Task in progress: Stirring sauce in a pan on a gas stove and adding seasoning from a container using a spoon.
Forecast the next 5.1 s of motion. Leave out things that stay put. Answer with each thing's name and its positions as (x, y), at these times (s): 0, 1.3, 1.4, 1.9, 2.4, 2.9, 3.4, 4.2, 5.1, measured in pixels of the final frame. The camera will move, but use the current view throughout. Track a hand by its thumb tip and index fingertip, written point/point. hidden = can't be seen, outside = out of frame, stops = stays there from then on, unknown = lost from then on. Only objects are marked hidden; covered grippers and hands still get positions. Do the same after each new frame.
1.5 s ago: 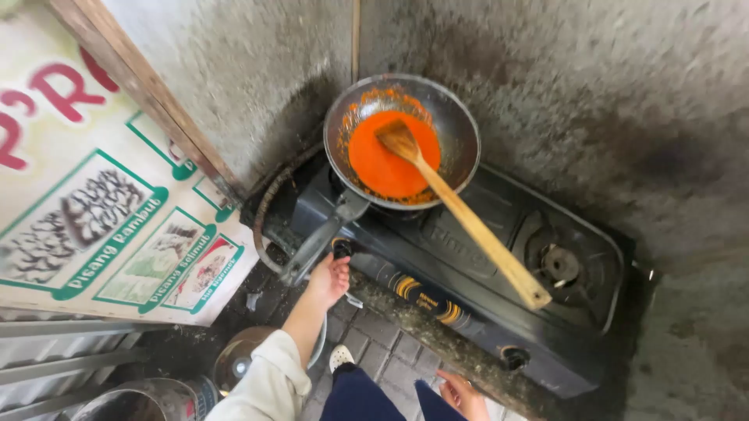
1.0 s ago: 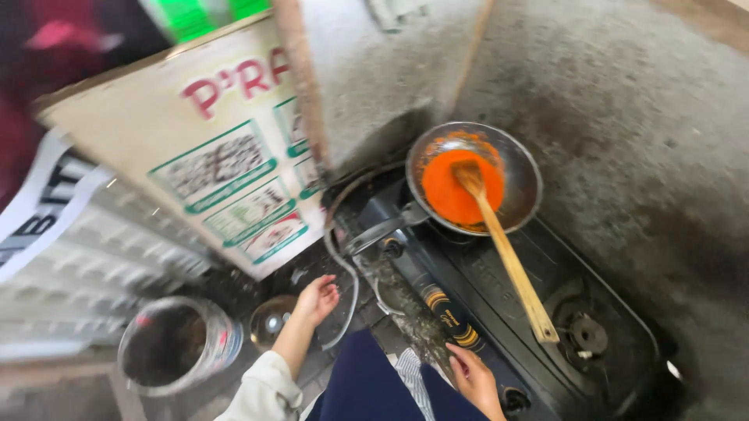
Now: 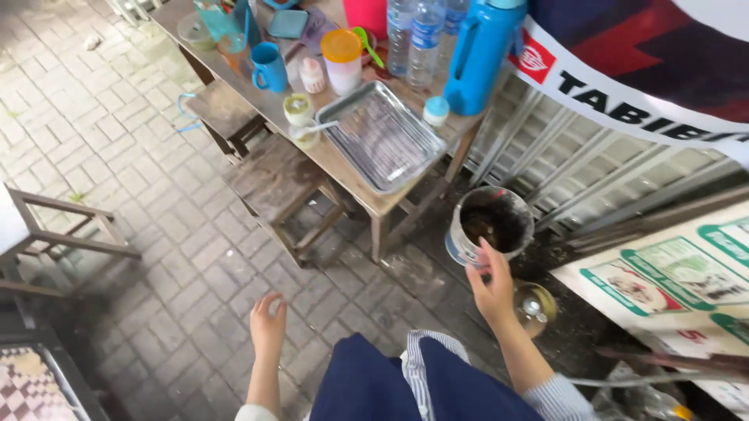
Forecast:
translucent plastic seasoning container: (344, 72) (337, 66) (334, 60) (336, 145) (451, 327) outside outside outside outside
orange round lid: (342, 46) (342, 43) (341, 40) (345, 143) (471, 378) outside outside outside outside
small red plastic spoon: hidden hidden hidden hidden (454, 331) outside outside outside outside
left hand: (282, 304)/(281, 294) (272, 129)/(276, 122) (275, 129)/(277, 120) (330, 132)/(355, 164) (423, 295)/(472, 282) outside outside outside outside
right hand: (470, 267)/(482, 241) (352, 62)/(362, 59) (350, 58)/(367, 51) (353, 164)/(382, 144) (459, 370)/(510, 377) outside outside outside outside

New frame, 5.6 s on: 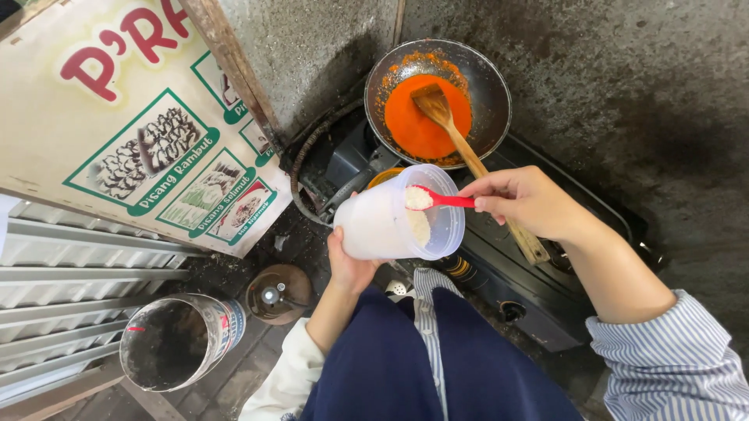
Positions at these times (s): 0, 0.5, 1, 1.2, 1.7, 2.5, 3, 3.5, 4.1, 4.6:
translucent plastic seasoning container: (396, 219) (383, 237) (391, 229) (395, 232) (391, 228) (376, 230) (378, 230) (376, 268) (269, 406) outside
orange round lid: (385, 179) (385, 179) (385, 179) (385, 179) (385, 179) (385, 179) (385, 179) (301, 359) outside outside
small red plastic spoon: (446, 200) (445, 128) (440, 210) (422, 234) (440, 212) (459, 121) (452, 164) (372, 272) (265, 402) outside
left hand: (332, 219)/(359, 201) (316, 241)/(351, 225) (336, 238)/(349, 210) (342, 239)/(350, 202) (326, 231)/(347, 206) (310, 235)/(344, 224) (321, 243)/(341, 215) (315, 268)/(368, 266) (235, 384)/(280, 360) outside
right hand: (480, 204)/(463, 196) (462, 138)/(454, 132) (476, 213)/(457, 206) (433, 233)/(427, 232) (475, 214)/(460, 208) (489, 131)/(480, 122) (491, 164)/(478, 155) (405, 306)/(418, 211) outside outside

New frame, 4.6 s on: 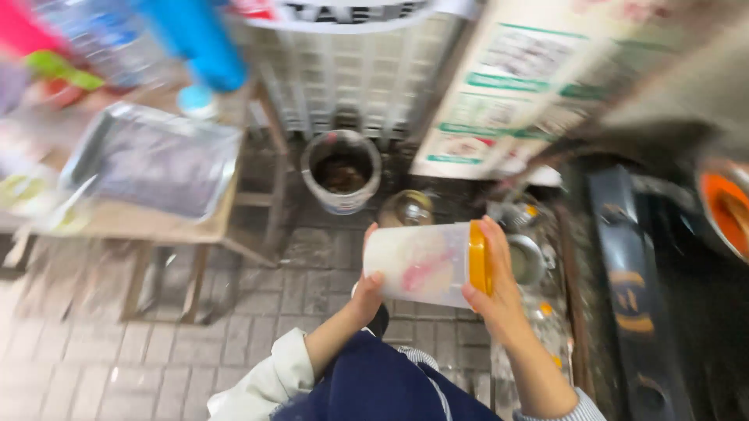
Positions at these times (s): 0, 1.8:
left hand: (379, 277)/(373, 222) outside

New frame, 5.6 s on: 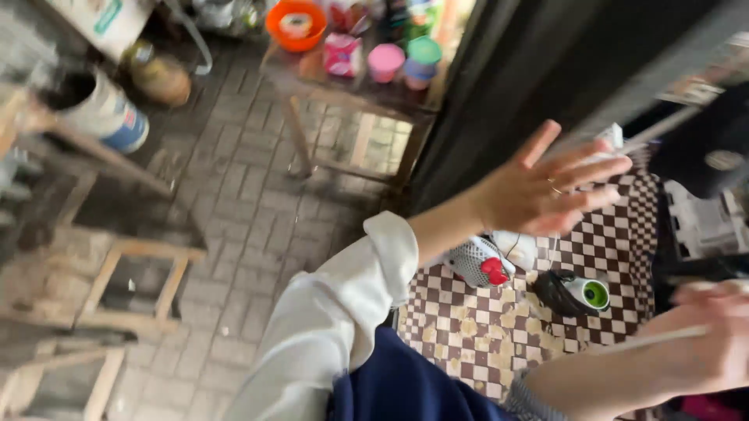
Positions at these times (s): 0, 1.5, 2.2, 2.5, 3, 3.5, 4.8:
white plastic spoon: (655, 339) outside hidden hidden hidden outside outside
left hand: (593, 218)/(622, 194) outside outside outside outside outside outside
right hand: (729, 306)/(729, 304) outside outside outside outside outside outside

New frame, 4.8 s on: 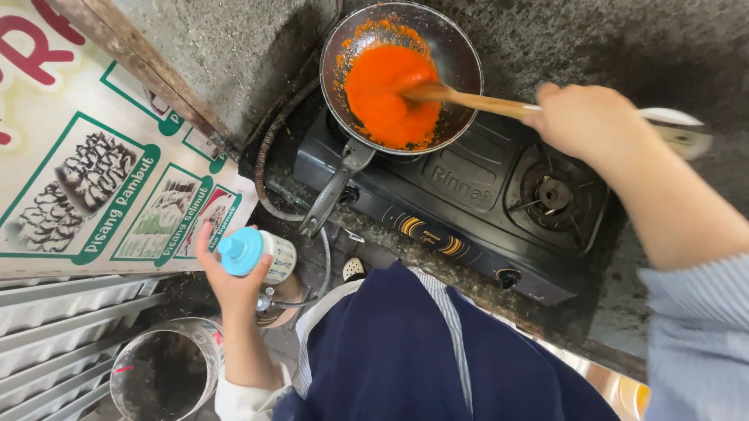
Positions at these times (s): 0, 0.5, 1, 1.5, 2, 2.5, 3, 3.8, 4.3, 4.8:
wooden spatula: (538, 113) (524, 113) (518, 118) (511, 106) (530, 109) (552, 131) (551, 138) (480, 126) stops
small white seasoning jar: (269, 256) (280, 252) (264, 250) (258, 250) (254, 255) (252, 255) (253, 254) (316, 257) (340, 238) (357, 225)
small light blue jar lid: (240, 251) (257, 251) (240, 247) (232, 251) (229, 255) (228, 254) (228, 253) (296, 254) (325, 231) (345, 218)
white plastic spoon: (638, 115) (614, 117) (606, 122) (594, 112) (623, 107) (652, 120) (656, 128) (518, 126) (517, 126) (527, 122)
left hand: (267, 256)/(206, 225) (283, 268)/(228, 225) (267, 261)/(233, 222) (260, 263)/(225, 225) (257, 266)/(221, 231) (257, 266)/(221, 231) (257, 266)/(218, 230) (321, 275)/(298, 223) (348, 256)/(322, 209) (366, 246)/(341, 195)
right hand: (526, 115)/(556, 110) (515, 113)/(541, 109) (509, 116)/(532, 117) (498, 103)/(525, 103) (526, 106)/(546, 106) (538, 130)/(566, 127) (538, 137)/(565, 140) (495, 153)/(515, 138) (487, 155)/(517, 136) (490, 155)/(530, 134)

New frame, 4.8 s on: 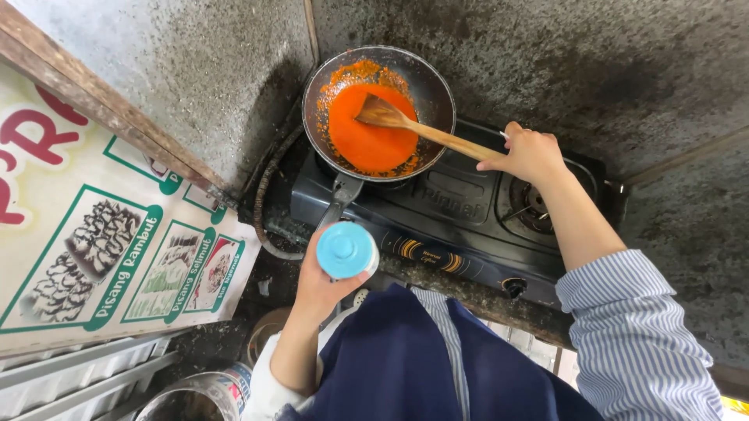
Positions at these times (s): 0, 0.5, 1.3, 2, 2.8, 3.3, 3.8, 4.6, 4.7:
small white seasoning jar: (357, 255) (379, 249) (393, 251) (370, 232) (397, 263) (380, 258) (384, 264) (362, 270) (358, 265)
small light blue jar lid: (344, 249) (390, 240) (436, 223) (454, 211) stops
white plastic spoon: (506, 136) (522, 191) (453, 215) (516, 226) (448, 306) (440, 291) (448, 280) (435, 268) (443, 253)
left hand: (369, 274)/(339, 228) (405, 267)/(381, 227) (413, 272)/(389, 233) (397, 247)/(357, 208) (421, 274)/(396, 249) (413, 273)/(376, 238) (408, 278)/(381, 242) (392, 289)/(353, 246) (385, 285)/(348, 240)
right hand: (477, 171)/(511, 147) (473, 195)/(493, 200) (443, 213)/(451, 215) (530, 223)/(509, 228) (463, 333)/(439, 311) (472, 325)/(450, 307) (511, 295)/(472, 295) (507, 254)/(477, 269) (515, 242)/(486, 257)

